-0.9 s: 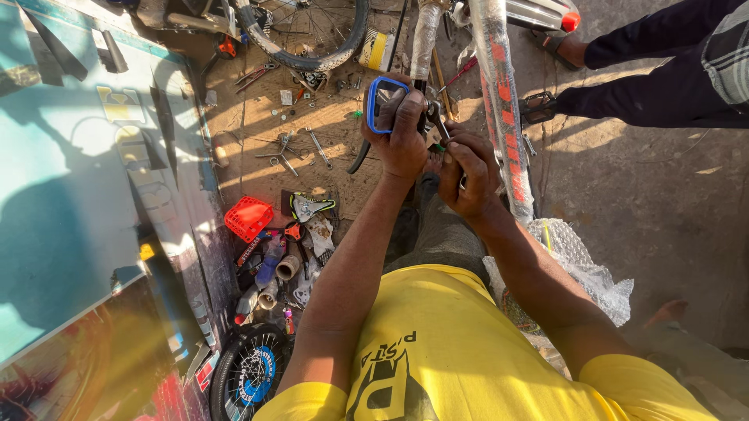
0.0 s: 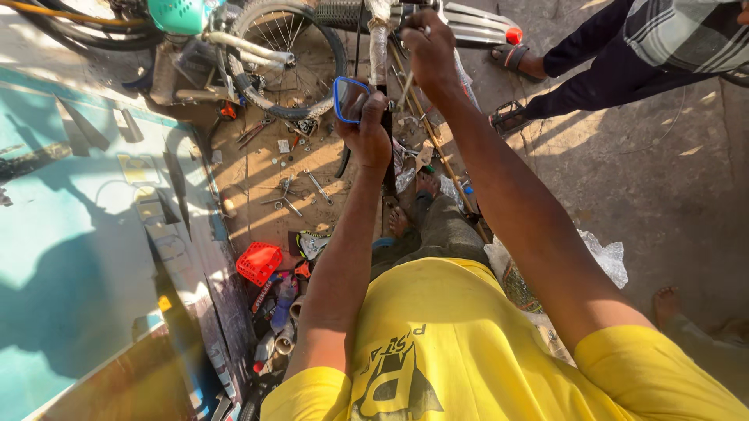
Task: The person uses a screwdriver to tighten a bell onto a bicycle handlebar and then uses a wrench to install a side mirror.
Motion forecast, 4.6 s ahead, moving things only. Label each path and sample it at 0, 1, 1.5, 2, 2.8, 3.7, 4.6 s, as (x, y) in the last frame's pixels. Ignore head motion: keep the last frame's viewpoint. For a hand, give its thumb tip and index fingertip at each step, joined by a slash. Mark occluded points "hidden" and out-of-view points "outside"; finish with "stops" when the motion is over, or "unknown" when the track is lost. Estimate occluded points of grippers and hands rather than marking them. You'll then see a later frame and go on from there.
steel open-end wrench: (407, 84) (456, 44) (379, 47) (435, 14) (430, 77) (420, 99) (413, 187)
plastic-wrapped bicycle with red lettering: (459, 76) (437, 103) (445, 144) (436, 105) (453, 152) (459, 122) (452, 132)
blue-rimmed side mirror: (352, 101) (258, 42) (275, 41) (269, 45) (278, 90) (257, 105) outside
left hand: (375, 96)/(371, 93) (278, 110)/(263, 98) (294, 95)/(268, 73) (282, 106)/(262, 92) (284, 122)/(269, 120) (269, 105)/(257, 96) (266, 60)/outside
right hand: (412, 31)/(410, 31) (453, 64)/(447, 62) (391, 50)/(379, 52) (433, 20)/(432, 27) (411, 79)/(402, 87) (400, 98)/(399, 99) (419, 208)/(426, 193)

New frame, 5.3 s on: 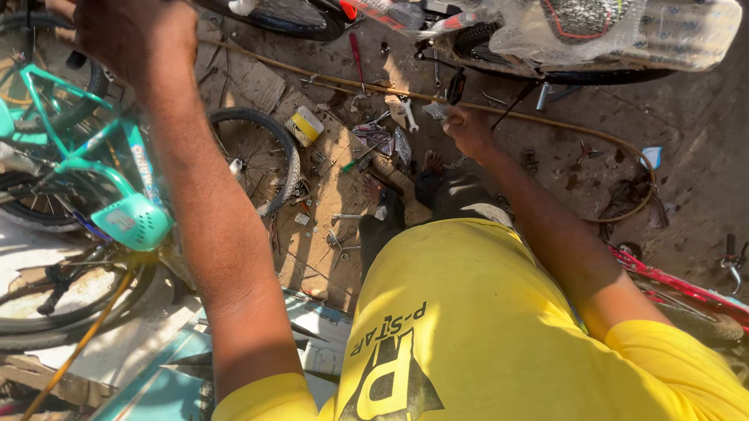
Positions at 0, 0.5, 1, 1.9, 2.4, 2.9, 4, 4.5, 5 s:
steel open-end wrench: (442, 113) (474, 168) (460, 159) (462, 187) (461, 166) hidden hidden hidden hidden
plastic-wrapped bicycle with red lettering: (439, 19) outside outside (330, 58) (302, 96) (278, 118) (254, 147) (251, 85) (206, 2)
long tan air hose: (515, 115) (515, 115) (515, 115) (515, 115) (515, 115) (515, 115) (620, 75) (646, 14) outside
left hand: (152, 22)/outside outside (49, 103)/(24, 108) (517, 36)/(538, 3) (409, 96)/(406, 54) (370, 102)/(364, 64) (346, 140)/(339, 106) (349, 124)/(344, 93) (308, 60)/(302, 40)
right hand: (442, 125)/(444, 109) (461, 172)/(461, 164) (453, 158)/(456, 153) (464, 179)/(462, 176) (451, 157)/(452, 157) (467, 158)/(475, 152) (532, 139)/(536, 138) (541, 120)/(545, 118) (604, 37)/(610, 28)

